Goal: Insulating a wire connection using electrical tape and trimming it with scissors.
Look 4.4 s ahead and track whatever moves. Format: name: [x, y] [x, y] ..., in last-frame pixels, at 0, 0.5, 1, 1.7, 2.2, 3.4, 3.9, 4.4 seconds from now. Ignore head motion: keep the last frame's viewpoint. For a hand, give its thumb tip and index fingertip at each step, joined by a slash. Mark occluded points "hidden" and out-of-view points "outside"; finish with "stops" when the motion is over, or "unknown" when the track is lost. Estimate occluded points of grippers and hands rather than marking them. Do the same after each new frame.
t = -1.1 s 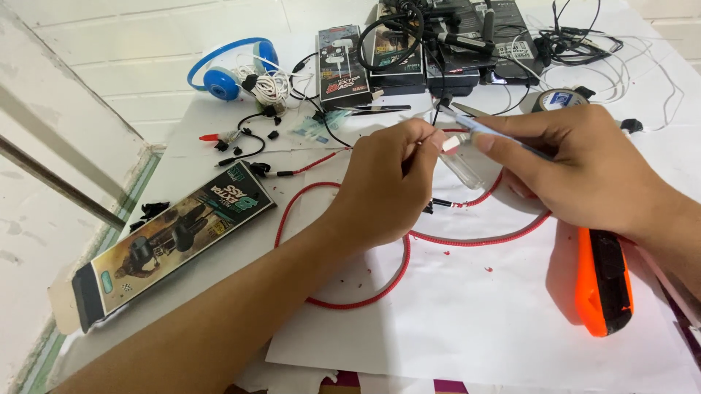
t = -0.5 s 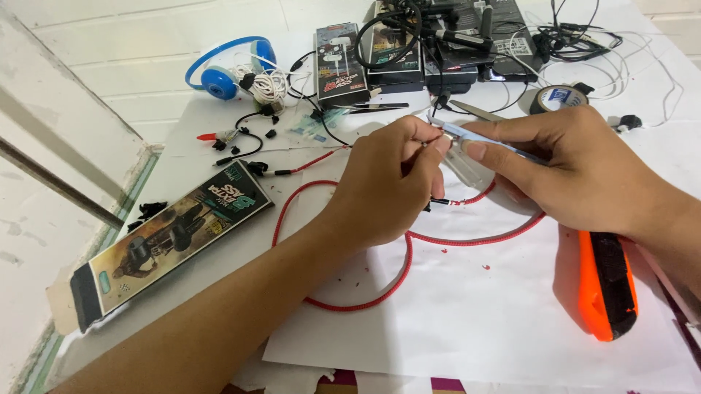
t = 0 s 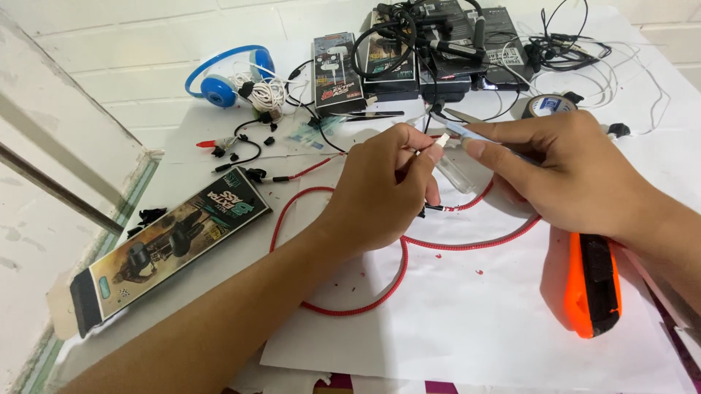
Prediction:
light blue craft knife: [473, 136] [466, 138] [481, 148] [467, 146] [467, 141] [456, 137] [457, 135] [466, 135]
left hand: [435, 150]/[434, 164] [434, 150]/[435, 162] [435, 149]/[430, 162] [433, 147]/[427, 153] [436, 149]/[427, 157] [444, 151]/[442, 158] [439, 143]/[448, 139] [437, 144]/[444, 146]
right hand: [479, 145]/[455, 135] [477, 153]/[445, 129] [473, 155]/[461, 176] [480, 155]/[446, 141] [477, 153]/[443, 136] [469, 148]/[462, 187] [468, 144]/[470, 194] [475, 145]/[466, 171]

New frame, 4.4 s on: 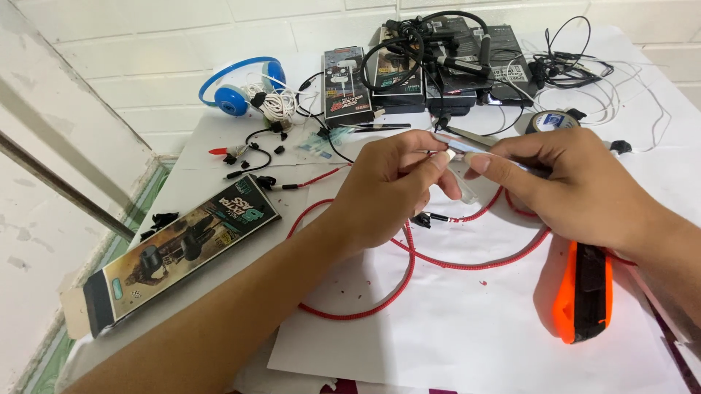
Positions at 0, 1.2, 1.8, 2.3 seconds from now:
left hand: [444, 158]/[451, 161] [451, 162]/[464, 168] [449, 161]/[461, 174] [452, 164]/[467, 175]
right hand: [481, 160]/[472, 185] [483, 155]/[467, 185] [487, 147]/[489, 208] [485, 144]/[527, 207]

